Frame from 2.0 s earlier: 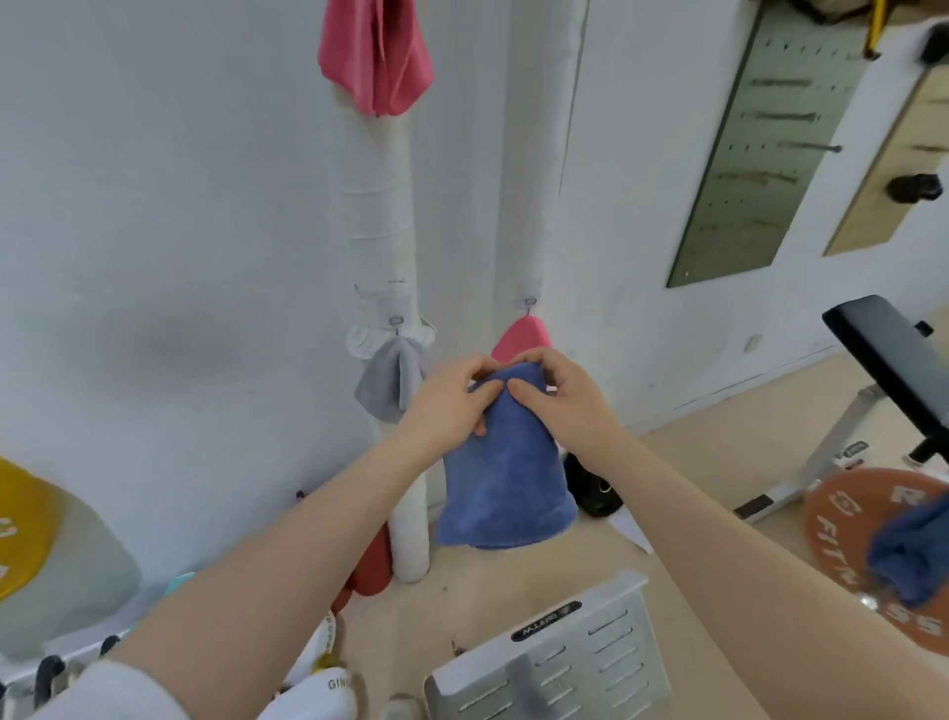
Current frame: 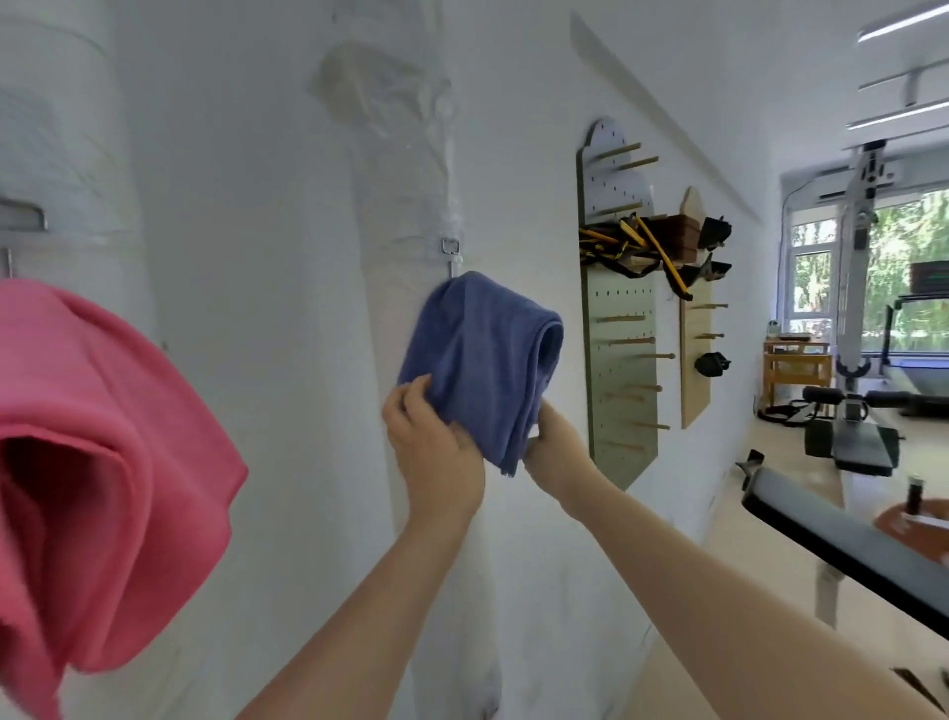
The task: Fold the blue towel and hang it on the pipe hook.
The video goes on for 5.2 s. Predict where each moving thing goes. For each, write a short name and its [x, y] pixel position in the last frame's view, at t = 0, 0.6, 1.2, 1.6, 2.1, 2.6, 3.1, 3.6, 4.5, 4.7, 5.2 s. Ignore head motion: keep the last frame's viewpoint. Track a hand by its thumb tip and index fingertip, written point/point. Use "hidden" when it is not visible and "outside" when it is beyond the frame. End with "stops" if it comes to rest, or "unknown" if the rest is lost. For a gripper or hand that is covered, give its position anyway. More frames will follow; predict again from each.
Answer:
left hand: [451, 409]/[419, 379] outside outside outside [881, 711]/outside outside outside outside [788, 607]/[795, 606] [825, 608]/[829, 609] [899, 625]/[902, 633]
right hand: [516, 434]/[504, 421] outside outside outside outside outside outside outside [818, 619]/[807, 616] [840, 626]/[813, 614] [908, 615]/[904, 618]

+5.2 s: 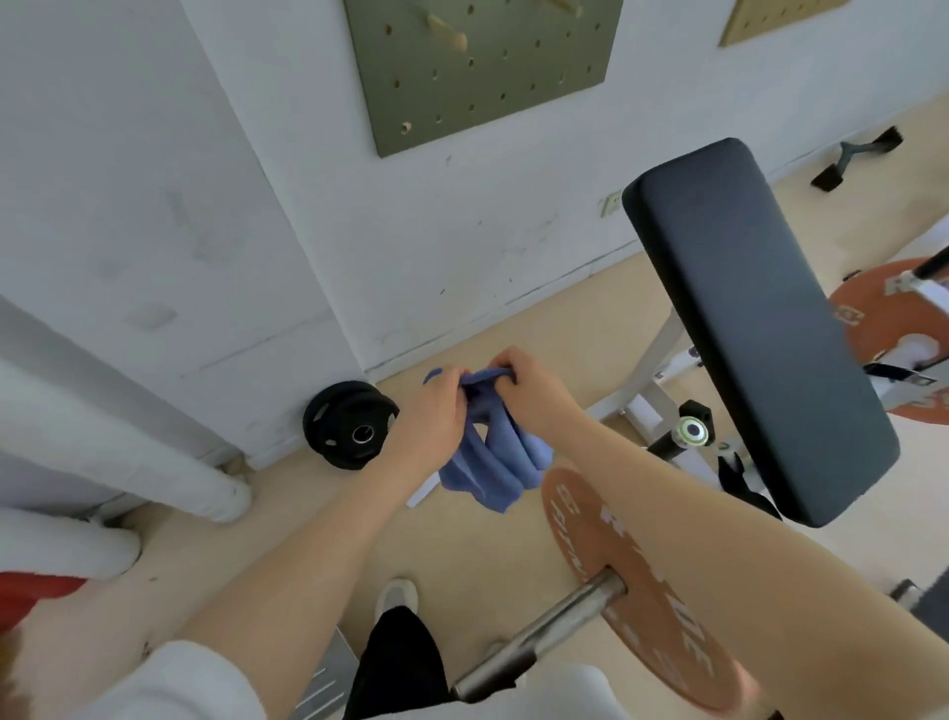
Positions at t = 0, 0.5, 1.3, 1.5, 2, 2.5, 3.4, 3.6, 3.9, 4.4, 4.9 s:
blue towel: [492, 445] [482, 481] [479, 466] [457, 467] [391, 497] [380, 496] [396, 537] [432, 543] [428, 510] [508, 492] [528, 442]
left hand: [460, 384]/[468, 391] [448, 468]/[449, 489] [417, 429]/[440, 421] [345, 437]/[354, 421] [351, 473]/[350, 416] [239, 453]/[261, 471] [281, 484]/[285, 501] [322, 529]/[334, 492] [379, 496]/[375, 523] [469, 491]/[441, 405] [545, 419]/[549, 441]
right hand: [502, 376]/[489, 378] [493, 392]/[480, 400] [441, 450]/[438, 448] [425, 444]/[441, 455] [348, 446]/[357, 449] [365, 452]/[358, 469] [352, 517]/[369, 555] [349, 526]/[349, 551] [403, 500]/[410, 507] [565, 390]/[562, 402] [637, 405]/[640, 402]

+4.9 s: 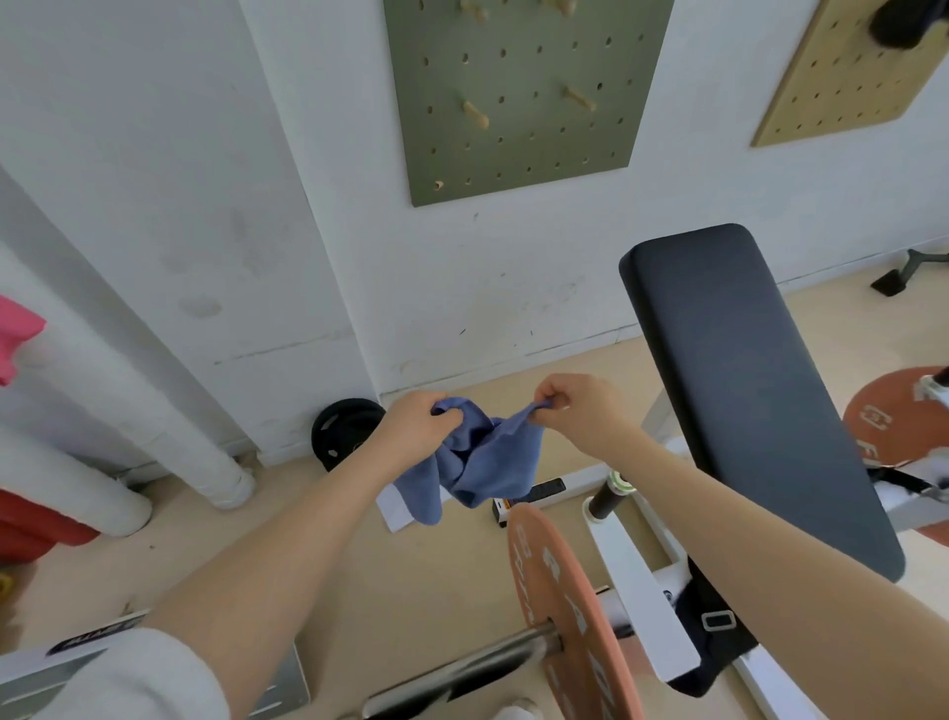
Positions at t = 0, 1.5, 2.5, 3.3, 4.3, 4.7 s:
blue towel: [474, 457] [564, 550] [470, 566] [414, 552] [354, 478] [344, 456]
left hand: [453, 412]/[451, 430] [503, 444]/[539, 431] [441, 444]/[463, 458] [382, 415]/[380, 446] [283, 411]/[254, 442] [251, 391]/[263, 405]
right hand: [533, 415]/[536, 413] [518, 447]/[527, 453] [447, 439]/[472, 459] [415, 427]/[424, 452] [414, 377]/[420, 398] [457, 352]/[456, 365]

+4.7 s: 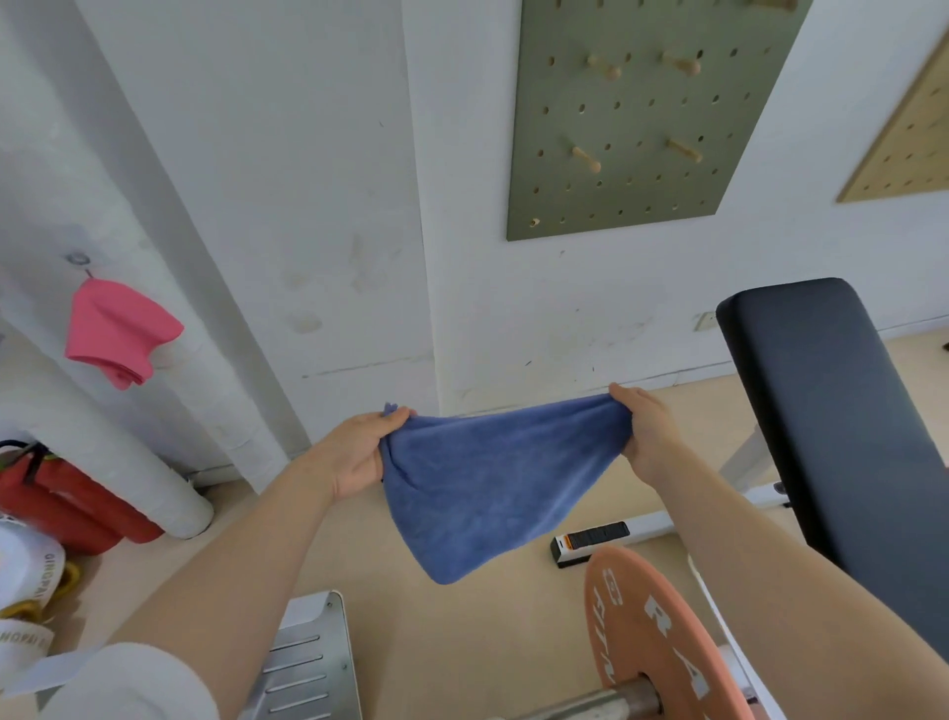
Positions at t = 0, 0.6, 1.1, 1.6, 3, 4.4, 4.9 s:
blue towel: [494, 478] [480, 461] [472, 471] [415, 495] [471, 509] [417, 522] [398, 498]
left hand: [407, 405]/[421, 420] [414, 390]/[418, 402] [458, 391]/[480, 388] [456, 392]/[448, 390] [429, 491]/[436, 450] [420, 447]/[430, 438] [375, 445]/[378, 447]
right hand: [605, 385]/[606, 398] [561, 397]/[570, 397] [491, 415]/[471, 403] [455, 415]/[457, 417] [486, 460]/[488, 464] [426, 432]/[445, 455] [461, 487]/[493, 495]

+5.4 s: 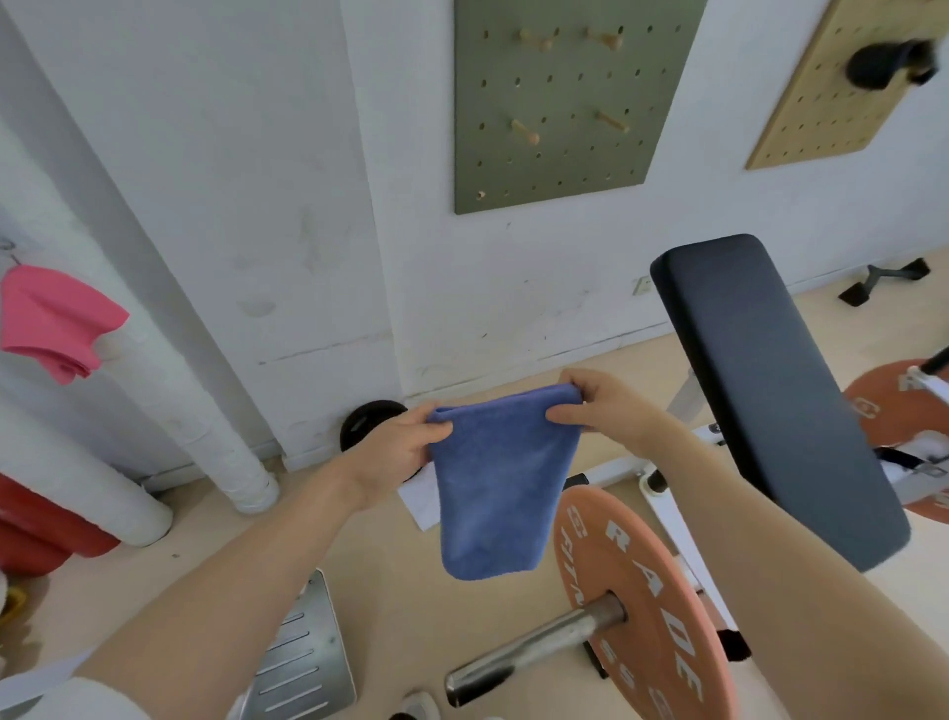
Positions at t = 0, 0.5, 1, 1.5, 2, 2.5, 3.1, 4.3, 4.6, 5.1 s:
blue towel: [500, 478] [598, 508] [632, 535] [583, 537] [583, 504] [598, 493] [504, 466] [150, 326] [89, 259] outside
left hand: [450, 426]/[473, 424] [538, 414]/[577, 421] [572, 466]/[611, 529] [537, 488]/[548, 500] [532, 474]/[528, 457] [584, 494]/[563, 443] [470, 411]/[467, 422] [76, 272]/[80, 274] outside/[13, 170] outside
right hand: [546, 415]/[564, 413] [676, 422]/[616, 429] [668, 405]/[637, 432] [617, 480]/[605, 483] [646, 429]/[620, 434] [638, 427]/[629, 411] [563, 416]/[561, 386] [203, 244]/[215, 224] [38, 165]/[35, 151] outside

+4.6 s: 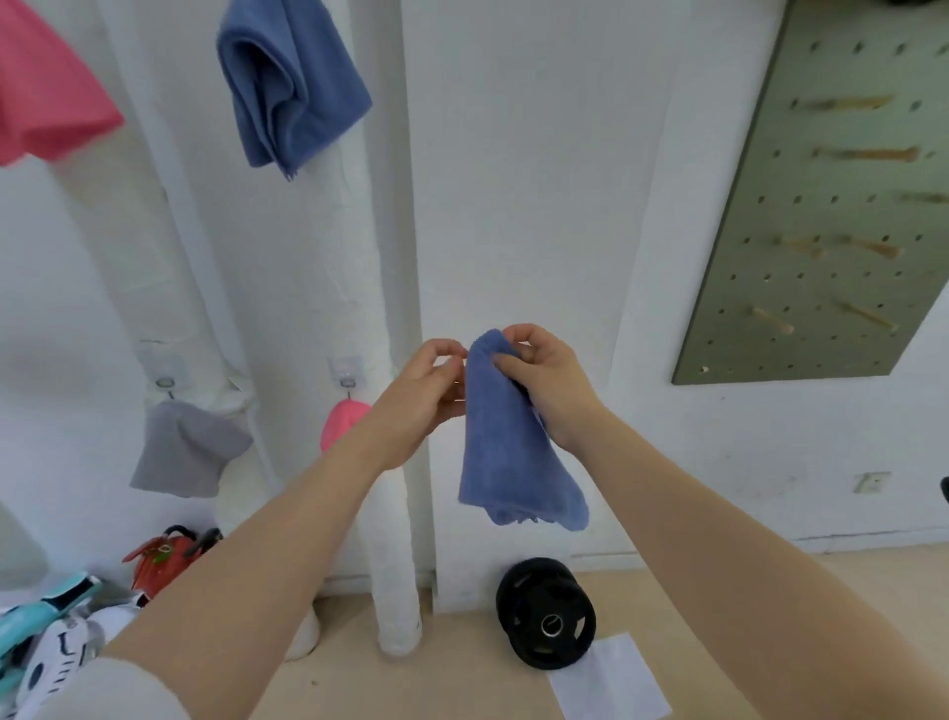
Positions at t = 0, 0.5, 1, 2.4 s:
blue towel: [509, 438] [408, 223] outside outside
left hand: [462, 361]/[482, 363] [404, 121]/[412, 112] outside outside
right hand: [492, 358]/[492, 346] [413, 118]/[416, 121] outside outside

